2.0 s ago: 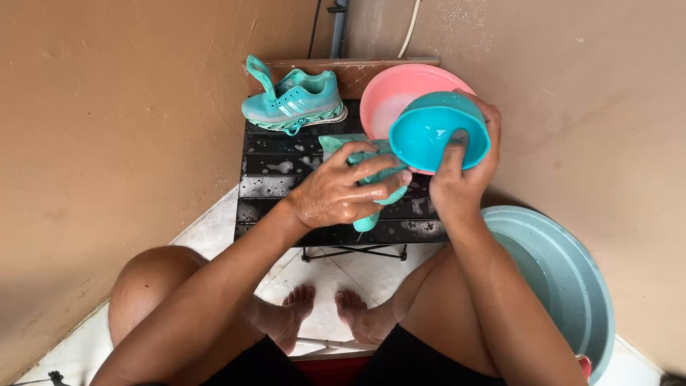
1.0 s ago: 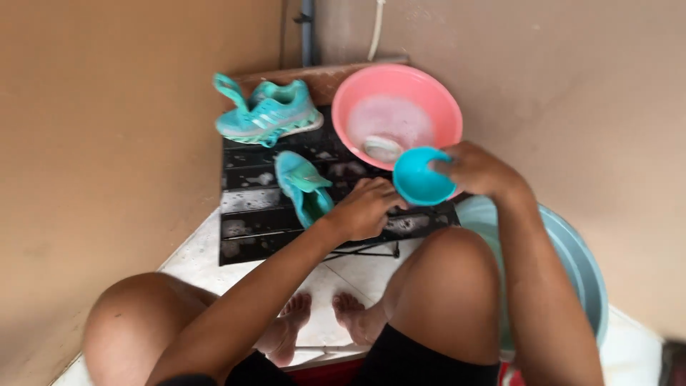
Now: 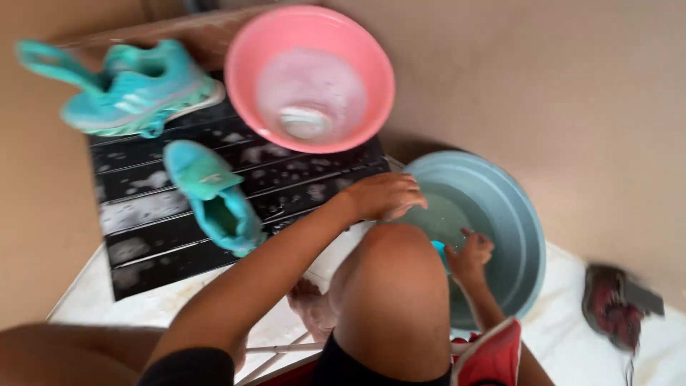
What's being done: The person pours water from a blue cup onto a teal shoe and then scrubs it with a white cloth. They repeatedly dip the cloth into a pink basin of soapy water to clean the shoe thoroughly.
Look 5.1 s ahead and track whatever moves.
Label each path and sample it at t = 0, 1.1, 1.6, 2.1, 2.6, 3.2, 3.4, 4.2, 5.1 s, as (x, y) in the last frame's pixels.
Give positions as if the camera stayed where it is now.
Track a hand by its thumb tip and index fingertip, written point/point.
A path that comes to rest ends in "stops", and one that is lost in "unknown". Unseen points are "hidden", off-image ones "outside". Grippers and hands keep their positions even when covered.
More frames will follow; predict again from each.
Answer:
teal sneaker: (212, 198) (209, 172) (181, 213) (180, 213) (181, 212) (184, 211) (191, 206) (191, 206) (181, 221)
teal sneaker: (141, 92) (141, 92) (141, 92) (141, 92) (141, 92) (141, 92) (148, 84) (115, 54) (246, 217)
left hand: (413, 204)/(424, 206) (173, 206)/(183, 138) (182, 236)/(158, 235) (164, 188)/(155, 170) (153, 195)/(162, 188) (167, 200)/(140, 168) (125, 113)/(113, 119) (50, 66)/(5, 52) (185, 173)/(170, 157)
right hand: (446, 245)/(465, 227) (213, 214)/(230, 209) (181, 188)/(172, 188) (143, 170)/(156, 167) (138, 202)/(154, 203) (176, 123)/(166, 110) (165, 103)/(156, 82) (129, 34)/(131, 32) (262, 193)/(262, 189)

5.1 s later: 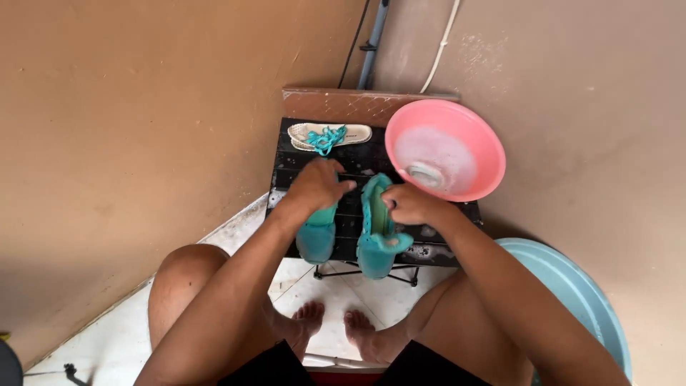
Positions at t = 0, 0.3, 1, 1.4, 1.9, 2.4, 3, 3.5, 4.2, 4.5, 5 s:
small blue plastic cup: hidden hidden hidden hidden hidden hidden hidden hidden hidden (541, 342) (486, 346)
teal sneaker: (317, 220) (319, 215) (313, 207) (301, 158) (301, 148) stops
left hand: (353, 183)/(341, 171) (348, 210)/(314, 155) (332, 197)/(303, 178) (318, 143)/(289, 115) (319, 150)/(278, 114) (312, 152)/(280, 118) (389, 236)/(389, 222) (380, 213)/(375, 204) (381, 215)/(380, 207) (402, 198)/(407, 180) (490, 291)/(495, 283)
right hand: (394, 214)/(394, 212) (362, 190)/(359, 193) (324, 169)/(329, 183) (317, 123)/(322, 138) (316, 115)/(317, 133) (341, 116)/(346, 127) (403, 232)/(393, 217) (401, 227)/(388, 203) (398, 207)/(396, 209) (452, 205)/(450, 193) (494, 344)/(507, 369)

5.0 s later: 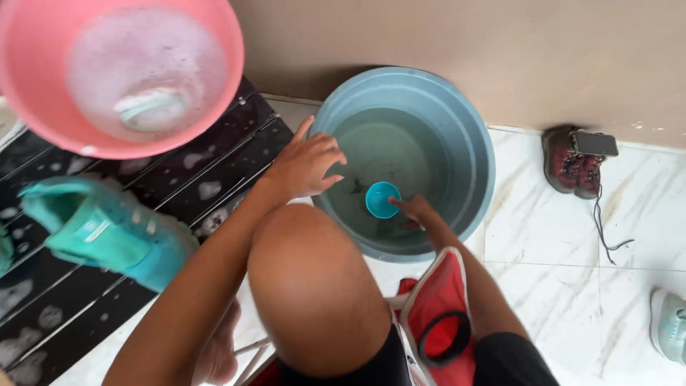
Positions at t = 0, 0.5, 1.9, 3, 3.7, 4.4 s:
small blue plastic cup: (383, 199) (383, 193) outside outside outside outside
teal sneaker: (110, 234) (110, 234) (70, 241) (38, 300) (52, 267) (21, 277)
left hand: (339, 176)/(340, 163) (338, 165)/(333, 165) (159, 269)/(95, 203) outside outside (17, 286)/outside
right hand: (386, 196)/(409, 200) (386, 201)/(391, 182) (109, 181)/(98, 161) outside outside outside

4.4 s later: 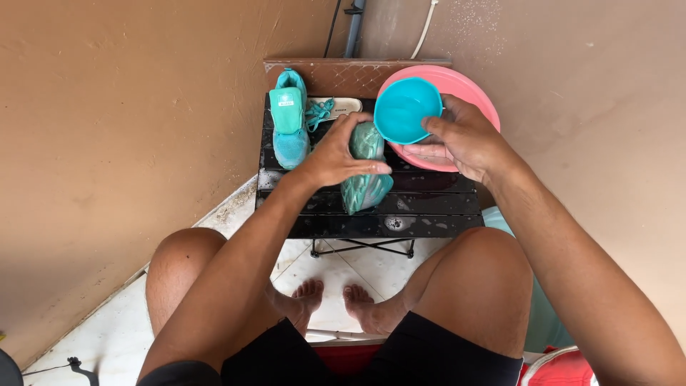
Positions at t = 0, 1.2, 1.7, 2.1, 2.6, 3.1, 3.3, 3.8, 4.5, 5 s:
small blue plastic cup: (407, 110) (395, 100) (388, 102) (430, 108) (502, 168) (545, 277) (512, 302) (540, 264) stops
teal sneaker: (366, 169) (359, 166) (360, 170) (321, 178) (355, 201) (355, 201) (355, 201) (355, 201) (357, 200) (352, 207)
left hand: (393, 170)/(373, 117) (367, 134)/(372, 117) (381, 145)/(387, 119) (391, 169)/(388, 143) (414, 200)/(416, 189) (479, 236)/(480, 217) (474, 233)/(479, 217) (452, 227)/(458, 215) (386, 228)/(385, 180) (386, 227)/(382, 187)
right hand: (420, 123)/(420, 96) (408, 111)/(417, 81) (395, 129)/(409, 69) (421, 135)/(442, 76) (471, 179)/(476, 158) (521, 289)/(515, 295) (496, 307)/(496, 323) (509, 253)/(504, 248) (405, 153)/(415, 154) (410, 150)/(417, 148)

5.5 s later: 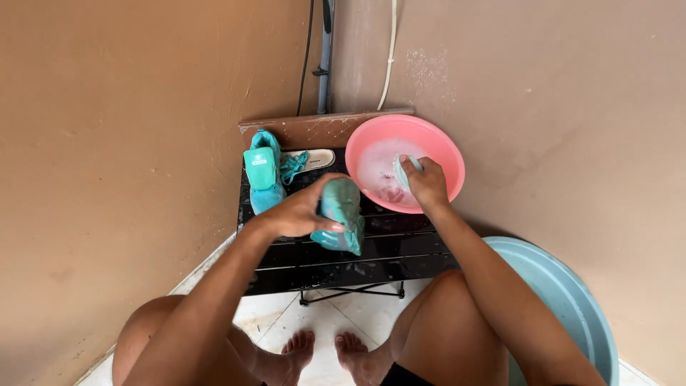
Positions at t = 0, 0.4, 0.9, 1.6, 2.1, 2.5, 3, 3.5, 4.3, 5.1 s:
teal sneaker: (339, 217) (327, 230) (325, 222) (322, 228) (320, 222) (290, 244) (333, 257) (328, 212) (334, 227) (320, 231)
white and mint scrub brush: (404, 172) (363, 177) (348, 205) (355, 207) (364, 206) (371, 202) (361, 203) (366, 190) (365, 198) (332, 220)
left hand: (346, 230)/(347, 177) (331, 230)/(333, 187) (303, 174)/(330, 180) (311, 174)/(333, 183) (330, 187)/(330, 172) (278, 240)/(276, 212) (350, 262)/(337, 224) (344, 218)/(325, 169) (327, 247)/(337, 174) (338, 262)/(331, 207)
right hand: (404, 161)/(408, 169) (360, 162)/(366, 172) (352, 184)/(353, 205) (368, 187)/(368, 213) (376, 187)/(369, 199) (390, 182)/(388, 202) (374, 187)/(369, 192) (385, 174)/(376, 185) (382, 179)/(370, 194) (342, 193)/(346, 224)

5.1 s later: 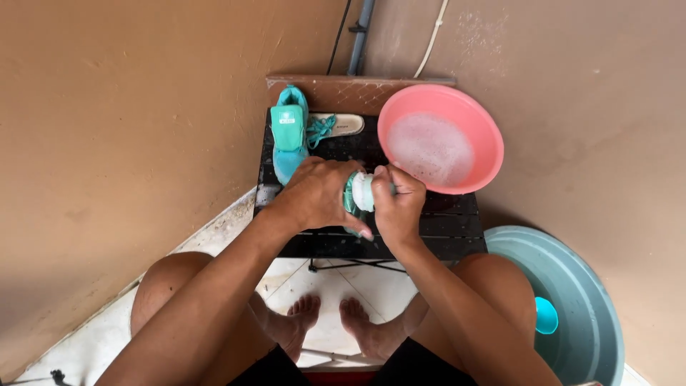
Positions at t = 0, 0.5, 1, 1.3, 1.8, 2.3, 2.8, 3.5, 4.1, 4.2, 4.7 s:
teal sneaker: (352, 202) (356, 204) (352, 205) (355, 203) (342, 180) (345, 186) (348, 183) (348, 188) stops
white and mint scrub brush: (367, 191) (372, 186) (368, 180) (369, 184) (358, 183) (354, 198) (370, 186) (366, 191) (359, 199) (366, 202) (358, 203)
left hand: (368, 236)/(365, 177) (352, 228)/(362, 182) (350, 228)/(356, 192) (356, 224)/(355, 189) (353, 207)/(349, 164) (347, 215)/(350, 174) (354, 209)/(347, 167) (350, 216)/(347, 171) (346, 218)/(353, 175) (346, 217)/(348, 174) (345, 214)/(342, 169)
right hand: (381, 164)/(382, 197) (383, 168)/(382, 189) (375, 169)/(379, 190) (386, 162)/(388, 192) (368, 167)/(365, 189) (361, 172)/(357, 195) (386, 166)/(380, 191) (377, 171)/(371, 195) (372, 172)/(368, 199) (377, 176)/(376, 205) (372, 177)/(370, 206)

